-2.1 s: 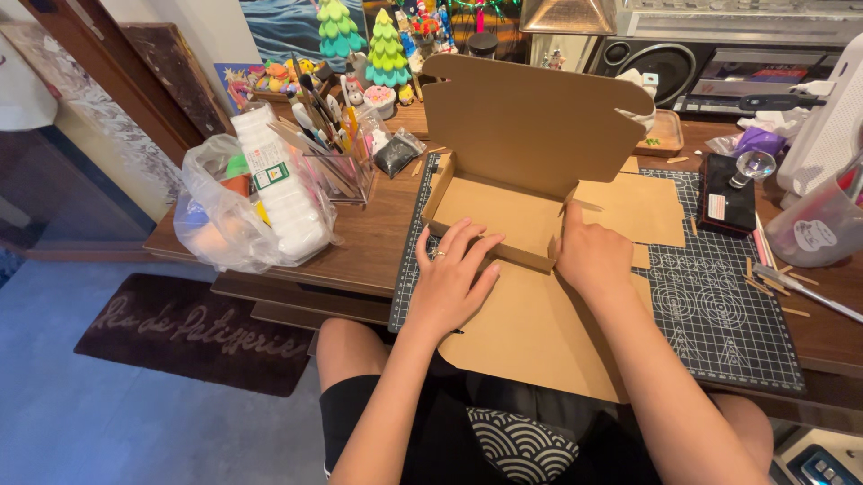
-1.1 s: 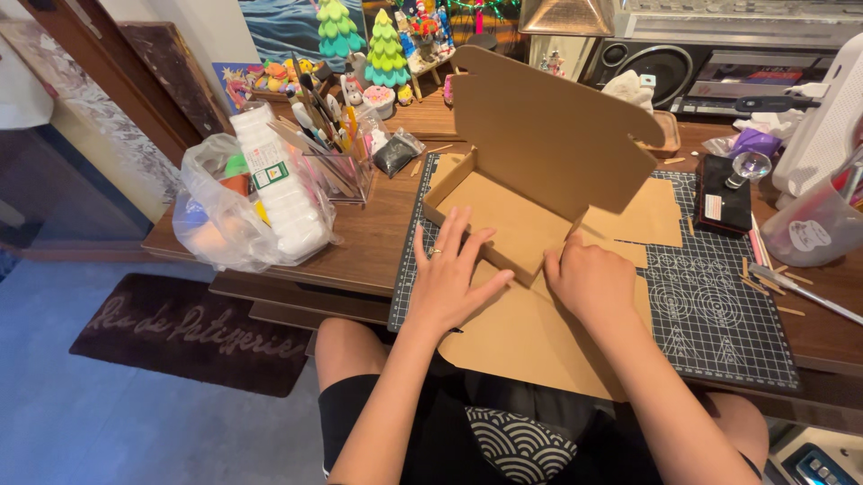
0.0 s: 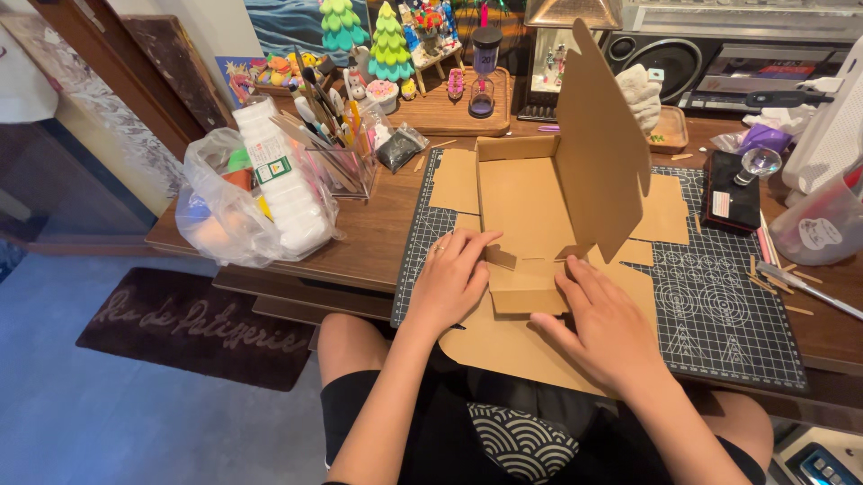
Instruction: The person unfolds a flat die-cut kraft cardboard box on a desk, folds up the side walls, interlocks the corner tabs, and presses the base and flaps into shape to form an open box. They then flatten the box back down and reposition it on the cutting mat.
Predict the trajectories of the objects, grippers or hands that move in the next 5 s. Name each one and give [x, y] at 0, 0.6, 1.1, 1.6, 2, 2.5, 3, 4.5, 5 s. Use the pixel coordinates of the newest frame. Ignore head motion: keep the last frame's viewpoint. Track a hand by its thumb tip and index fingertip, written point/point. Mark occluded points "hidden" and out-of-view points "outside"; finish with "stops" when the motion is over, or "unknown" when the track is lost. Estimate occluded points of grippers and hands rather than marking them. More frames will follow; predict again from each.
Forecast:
left hand: [481, 265]/[496, 234] [502, 295]/[502, 242] [514, 284]/[497, 233] [516, 273]/[498, 242] [517, 256]/[508, 241] [524, 252]/[497, 210] [520, 250]/[492, 212] [526, 268]/[520, 239] [527, 270]/[518, 249]
right hand: [537, 320]/[566, 271] [534, 282]/[564, 282] [544, 302]/[578, 248] [583, 278]/[590, 255] [549, 294]/[555, 255] [581, 288]/[581, 282] [582, 289]/[599, 265] [537, 271]/[539, 237] [547, 266]/[543, 259]

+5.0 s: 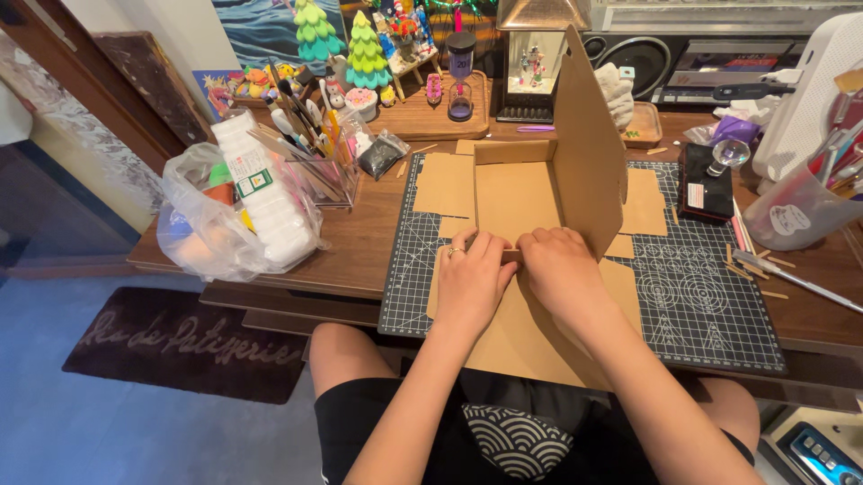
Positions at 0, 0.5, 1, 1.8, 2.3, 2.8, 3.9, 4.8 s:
left hand: [514, 269]/[505, 249] [516, 266]/[511, 249] [522, 274]/[518, 262] [518, 275]/[512, 266] [525, 281]/[522, 263] [525, 284]/[526, 276] [508, 274]/[507, 213] [518, 270]/[509, 217]
right hand: [534, 264]/[529, 257] [526, 264]/[534, 251] [533, 278]/[544, 264] [539, 272]/[544, 265] [552, 272]/[546, 265] [540, 282]/[547, 275] [520, 288]/[526, 269] [512, 287]/[527, 277]

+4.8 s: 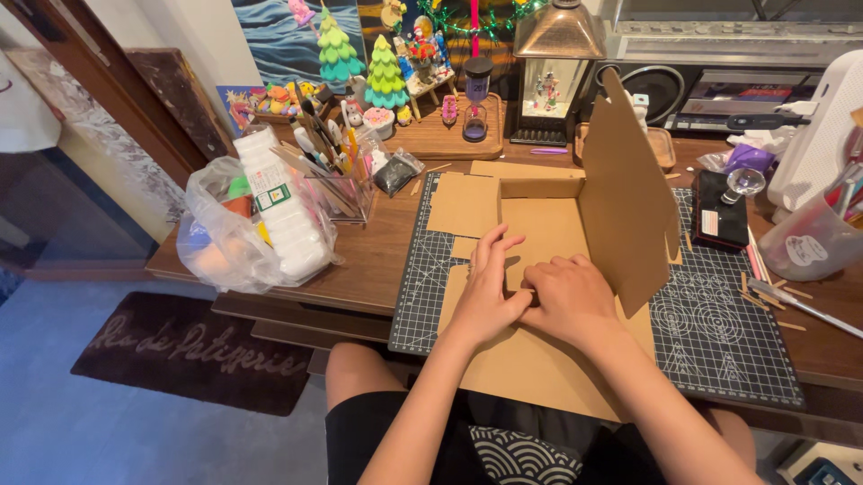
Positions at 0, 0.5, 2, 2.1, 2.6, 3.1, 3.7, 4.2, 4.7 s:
kraft cardboard mailer box: [562, 226] [553, 224] [540, 214] [539, 215] [539, 214] [535, 213] [535, 213] [536, 223] [540, 226]
left hand: [528, 291]/[520, 237] [525, 278]/[515, 244] [521, 277]/[476, 227] [520, 278]/[477, 229] [514, 276]/[473, 229] [511, 279]/[475, 234] [502, 278]/[476, 235] [488, 272]/[456, 222] [466, 223]/[416, 191]
right hand: [521, 307]/[537, 298] [507, 312]/[531, 300] [595, 283]/[590, 269] [596, 281]/[591, 259] [595, 276]/[596, 244] [590, 279]/[593, 246] [589, 281]/[598, 246] [604, 265]/[621, 235] [623, 223]/[648, 188]

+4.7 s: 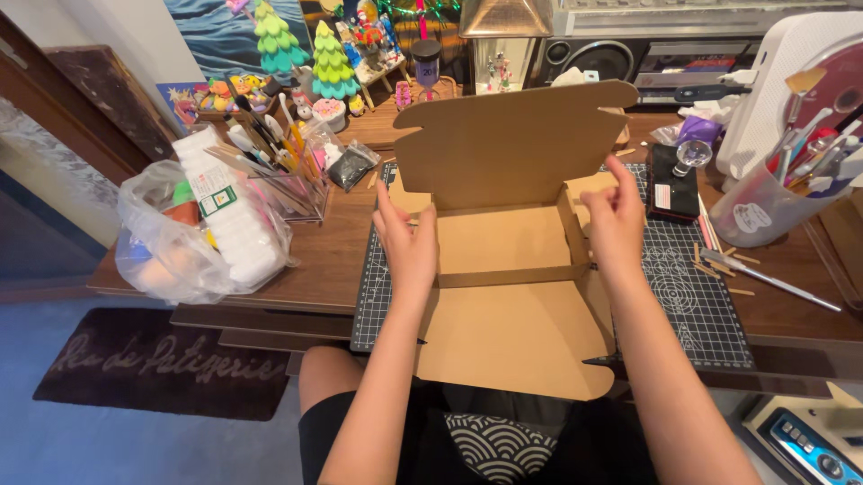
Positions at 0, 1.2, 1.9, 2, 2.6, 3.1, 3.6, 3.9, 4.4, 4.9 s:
left hand: [430, 212]/[377, 183] [435, 217]/[412, 191] [435, 216]/[437, 202] [436, 217]/[439, 202] [436, 219]/[411, 189] [434, 219]/[403, 189] [437, 219]/[426, 190] [437, 218]/[415, 189] [439, 215]/[442, 201] [441, 217]/[445, 202]
right hand: [586, 201]/[607, 165] [578, 220]/[608, 168] [572, 223]/[575, 193] [573, 223]/[573, 193] [572, 224]/[588, 182] [574, 227]/[594, 180] [574, 227]/[589, 178] [573, 226]/[595, 178] [575, 224]/[577, 185] [578, 217]/[576, 186]

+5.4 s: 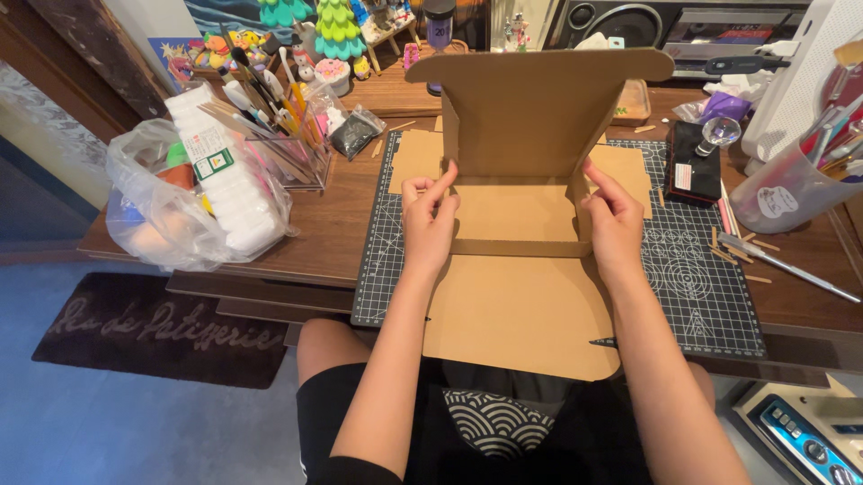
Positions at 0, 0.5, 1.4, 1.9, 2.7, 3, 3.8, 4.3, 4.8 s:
kraft cardboard mailer box: [518, 179] [519, 179] [520, 180] [519, 185] [519, 196] [520, 201] stops
left hand: [454, 198]/[455, 167] [462, 203]/[449, 152] [478, 210]/[457, 154] [456, 198]/[454, 167] [437, 186]/[452, 191] [434, 185]/[445, 202] [423, 185]/[447, 187] [413, 176]/[441, 169] [442, 190]/[444, 179]
right hand: [587, 200]/[588, 162] [588, 199]/[601, 152] [577, 208]/[589, 152] [596, 199]/[592, 167] [616, 193]/[596, 198] [618, 192]/[606, 200] [636, 180]/[603, 196] [636, 169]/[608, 189] [607, 182]/[596, 192]

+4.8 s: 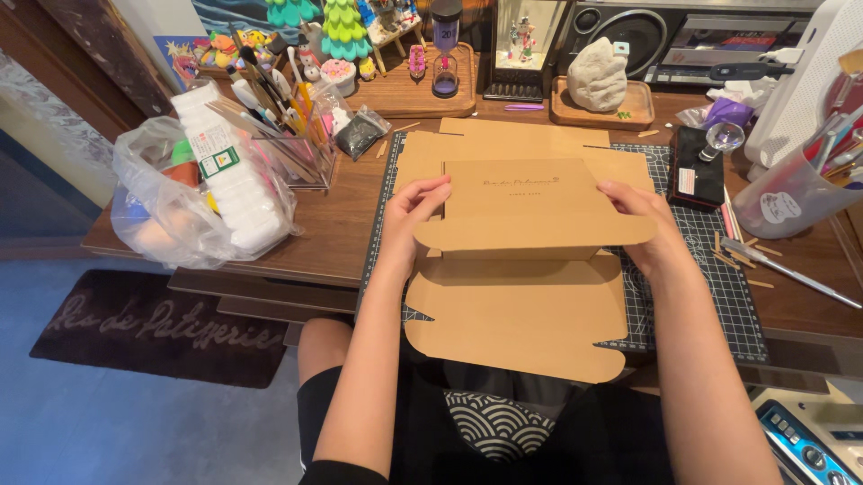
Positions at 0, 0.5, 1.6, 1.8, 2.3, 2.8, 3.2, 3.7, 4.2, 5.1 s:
left hand: [445, 191]/[447, 181] [447, 202]/[438, 173] [450, 207]/[447, 182] [449, 213]/[449, 180] [447, 240]/[452, 182] [445, 252]/[450, 166] [443, 245]/[447, 156] [445, 187]/[444, 175] [448, 159]/[442, 172] [437, 237]/[428, 221]
right hand: [609, 186]/[599, 196] [598, 197]/[598, 194] [596, 206]/[597, 192] [593, 211]/[592, 173] [598, 239]/[579, 181] [608, 248]/[581, 158] [616, 242]/[588, 156] [594, 188]/[587, 172] [582, 161]/[581, 173] [603, 243]/[602, 240]

